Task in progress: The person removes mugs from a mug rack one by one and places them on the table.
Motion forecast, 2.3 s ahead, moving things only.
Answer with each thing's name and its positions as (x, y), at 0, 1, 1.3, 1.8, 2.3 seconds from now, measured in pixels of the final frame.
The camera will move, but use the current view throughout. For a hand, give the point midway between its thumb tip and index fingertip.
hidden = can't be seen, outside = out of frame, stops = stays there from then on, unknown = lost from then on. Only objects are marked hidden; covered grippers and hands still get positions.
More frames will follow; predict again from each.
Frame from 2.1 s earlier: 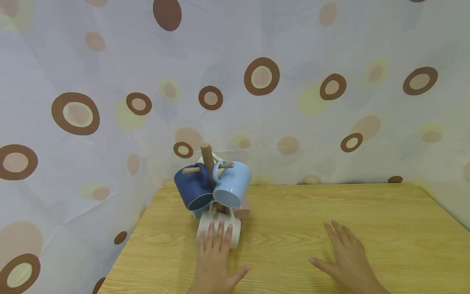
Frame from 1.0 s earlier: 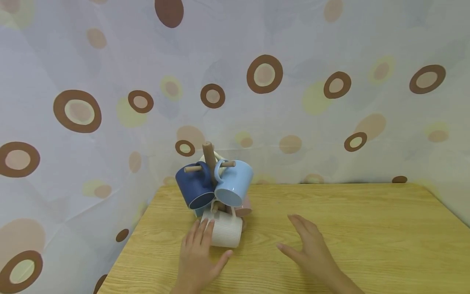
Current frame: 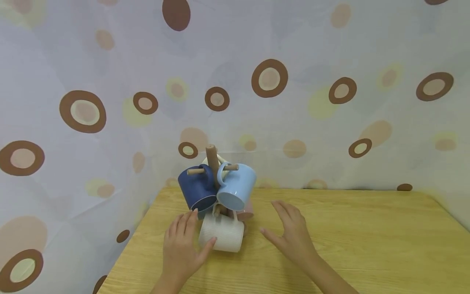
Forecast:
left hand: (212, 220) (202, 193) (201, 182) (203, 171) (203, 170)
right hand: (271, 213) (259, 191) (254, 183) (245, 171) (239, 169)

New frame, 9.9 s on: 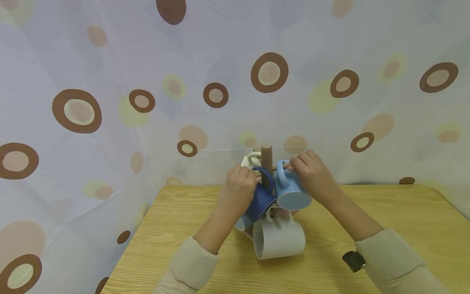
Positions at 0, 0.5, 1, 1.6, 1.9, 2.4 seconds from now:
wooden mug rack: (268, 177) (268, 178) (275, 176) (278, 173) (278, 173) (283, 172)
dark blue mug: (258, 198) (259, 197) (259, 192) (261, 183) (261, 183) (268, 186)
left hand: (260, 176) (260, 176) (262, 171) (265, 165) (265, 165) (269, 166)
right hand: (293, 165) (293, 166) (299, 169) (300, 170) (300, 170) (305, 165)

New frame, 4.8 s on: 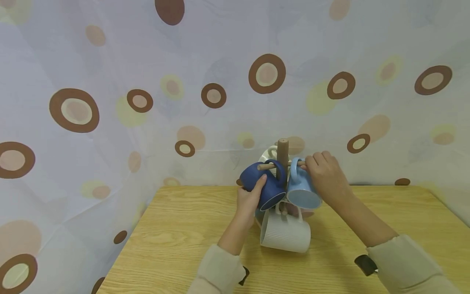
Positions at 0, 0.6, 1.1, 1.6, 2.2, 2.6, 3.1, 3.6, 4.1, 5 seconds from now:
dark blue mug: (263, 185) (263, 185) (262, 184) (260, 185) (254, 184) (250, 184) (248, 194) (250, 200) (253, 202) (260, 205)
left hand: (261, 178) (262, 176) (260, 175) (259, 176) (254, 178) (250, 177) (251, 185) (253, 189) (256, 192) (265, 196)
right hand: (308, 163) (308, 163) (308, 163) (308, 163) (308, 163) (307, 163) (307, 163) (307, 164) (301, 177) (274, 209)

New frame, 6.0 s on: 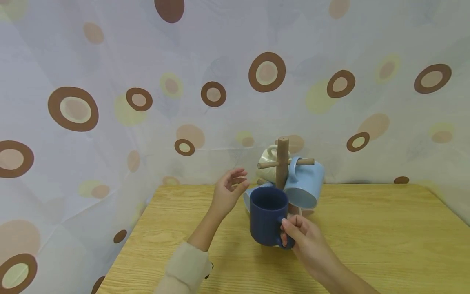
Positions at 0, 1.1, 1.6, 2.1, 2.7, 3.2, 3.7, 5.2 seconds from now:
dark blue mug: (269, 216) (330, 234) (359, 235) (362, 228) (359, 222) (355, 223) stops
left hand: (254, 174) (272, 165) (269, 165) stops
right hand: (285, 221) (350, 246) (379, 249) (378, 239) (370, 229) (365, 229) (365, 228) (361, 231)

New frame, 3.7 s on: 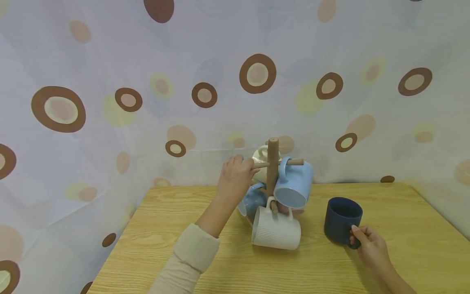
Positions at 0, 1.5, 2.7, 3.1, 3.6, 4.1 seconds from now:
right hand: (353, 226) (349, 229) (352, 220) (341, 205) (324, 183) (312, 175)

